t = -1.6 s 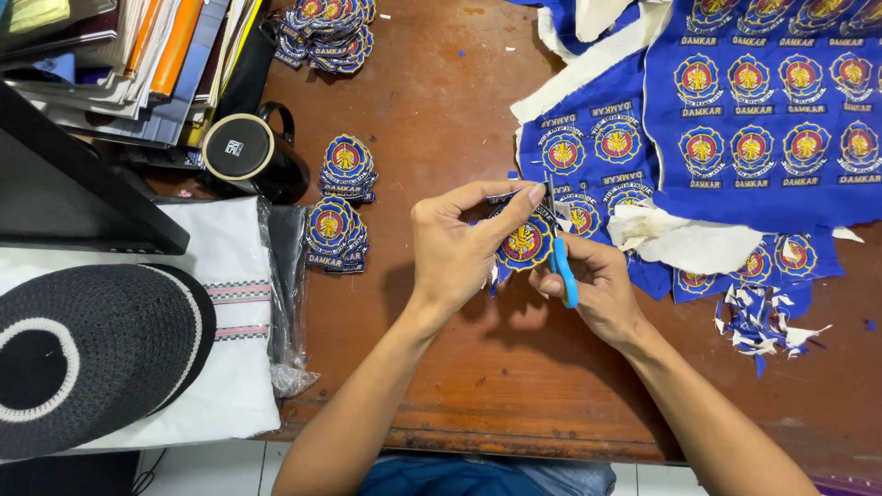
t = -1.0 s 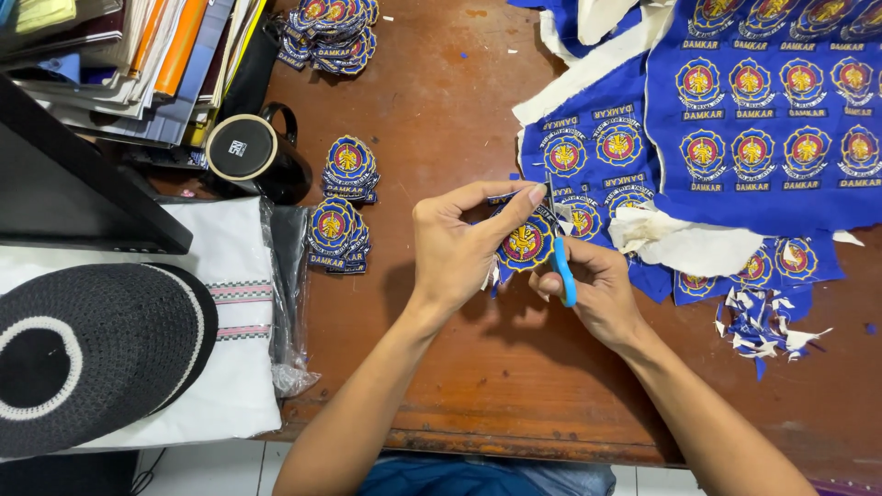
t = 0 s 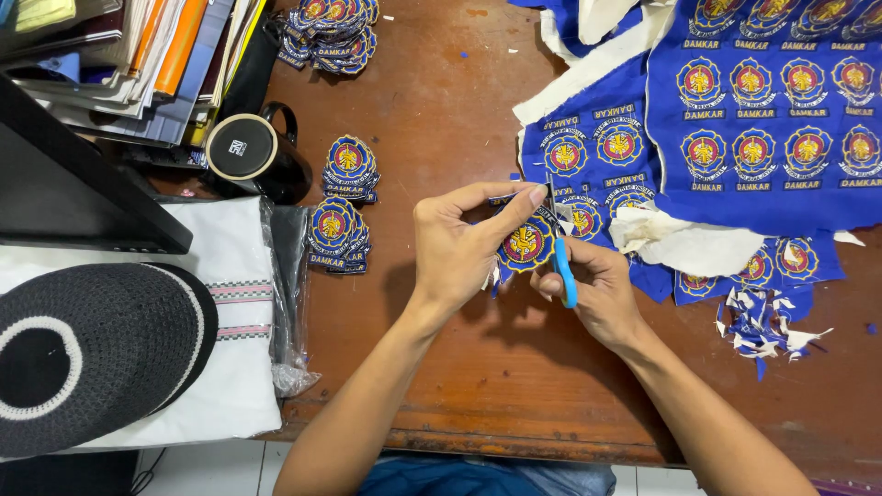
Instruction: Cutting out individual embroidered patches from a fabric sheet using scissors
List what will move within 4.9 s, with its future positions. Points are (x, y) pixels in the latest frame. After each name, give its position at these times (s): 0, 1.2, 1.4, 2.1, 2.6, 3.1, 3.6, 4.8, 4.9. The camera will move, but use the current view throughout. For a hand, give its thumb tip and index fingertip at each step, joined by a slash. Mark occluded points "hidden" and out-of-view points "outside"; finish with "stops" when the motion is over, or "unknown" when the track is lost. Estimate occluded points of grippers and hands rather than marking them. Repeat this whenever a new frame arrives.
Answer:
blue-handled scissors: (558, 245) (569, 233) (567, 238) (561, 237) (558, 234) (569, 221) (576, 221) (546, 229) (546, 233)
embroidered DAMKAR patch: (524, 237) (512, 236) (512, 237) (509, 238) (507, 238) (499, 227) (483, 213) (466, 184) (466, 186)
left hand: (539, 189)/(531, 179) (543, 199)/(534, 182) (544, 199)/(534, 183) (542, 202)/(534, 187) (539, 202)/(530, 186) (539, 205)/(536, 183) (523, 216)/(515, 180) (496, 191)/(482, 171) (497, 185)/(476, 167)
right hand: (537, 275)/(554, 287) (548, 283)/(569, 273) (546, 286)/(565, 279) (545, 286)/(570, 282) (546, 278)/(572, 283) (539, 262)/(561, 255) (560, 259)/(578, 249) (530, 276)/(550, 264) (534, 273)/(552, 262)

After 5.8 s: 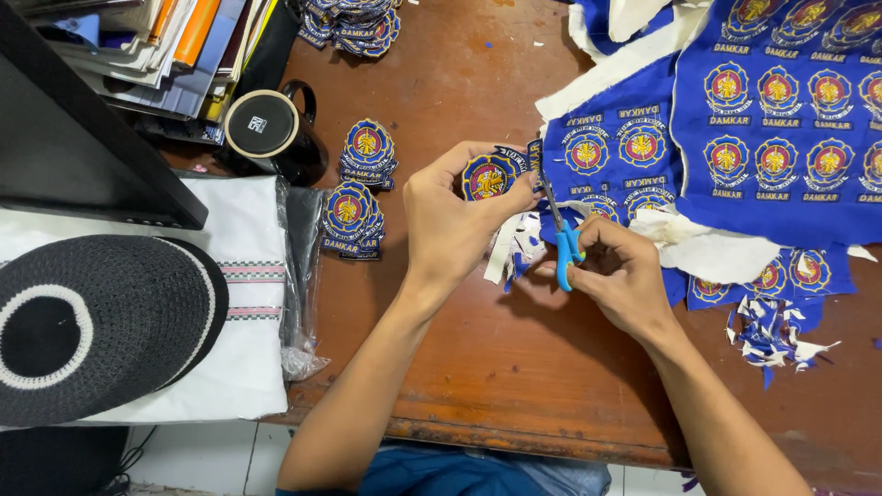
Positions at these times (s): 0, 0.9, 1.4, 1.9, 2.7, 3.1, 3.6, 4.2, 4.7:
right hand: (551, 265)/(575, 263) (545, 269)/(571, 266) (544, 279)/(566, 276) (550, 280)/(567, 278) (548, 280)/(566, 282) (547, 283)/(564, 282) (548, 277)/(567, 280) stops

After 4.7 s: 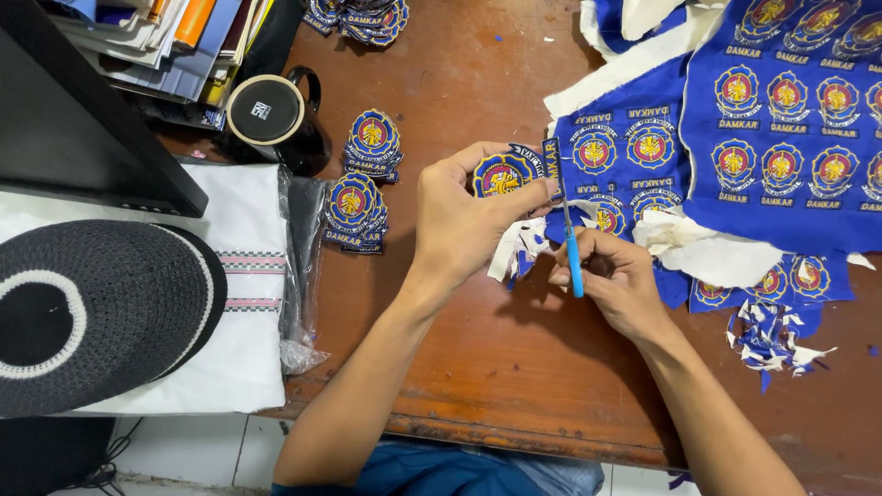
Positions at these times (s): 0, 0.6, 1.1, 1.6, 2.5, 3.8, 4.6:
left hand: (554, 185)/(530, 159) (554, 182)/(533, 182) (558, 185)/(536, 189) (565, 180)/(549, 188) stops

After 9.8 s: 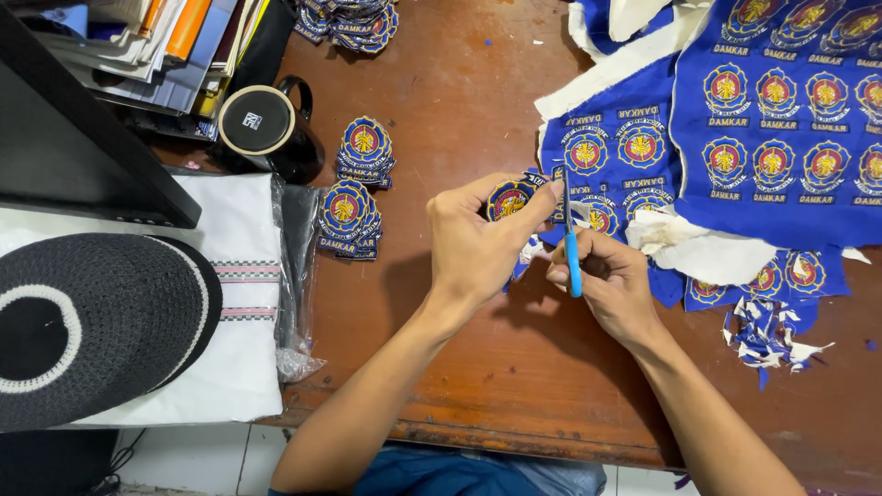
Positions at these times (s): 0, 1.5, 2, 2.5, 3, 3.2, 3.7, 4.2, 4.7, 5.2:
left hand: (551, 188)/(542, 192) (554, 186)/(545, 193) (556, 192)/(548, 197) (556, 189)/(548, 194) (554, 192)/(545, 197) (554, 191)/(547, 194) (564, 182)/(554, 178) (573, 194)/(561, 189) stops

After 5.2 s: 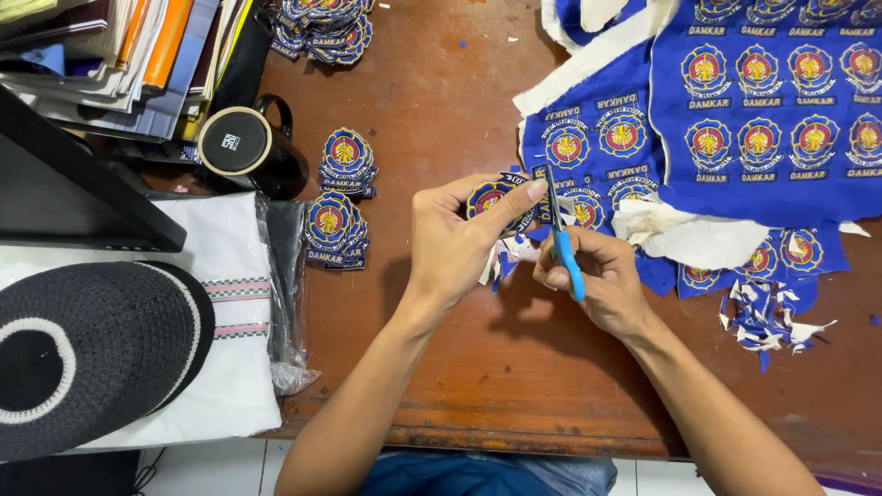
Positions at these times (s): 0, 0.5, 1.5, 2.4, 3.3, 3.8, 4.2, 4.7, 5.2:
blue-handled scissors: (560, 234) (558, 233) (557, 238) (552, 242) (548, 243) (548, 239) (567, 221) (589, 202) (584, 202)
embroidered DAMKAR patch: (504, 201) (506, 201) (494, 194) (481, 185) (472, 180) (470, 176) (480, 183) (502, 178) (506, 170)
left hand: (539, 189)/(527, 187) (539, 192)/(527, 190) (533, 183)/(520, 170) (525, 184)/(501, 157) (521, 181)/(494, 151) (519, 179)/(491, 147) (524, 175)/(510, 155) (525, 189)/(505, 151) (520, 179)/(513, 152)
right hand: (544, 273)/(564, 279) (542, 271)/(563, 278) (539, 279)/(557, 281) (540, 286)/(555, 288) (532, 287)/(558, 287) (534, 278)/(559, 283) (537, 255)/(553, 257) (557, 230)/(591, 228) (554, 234)/(578, 237)

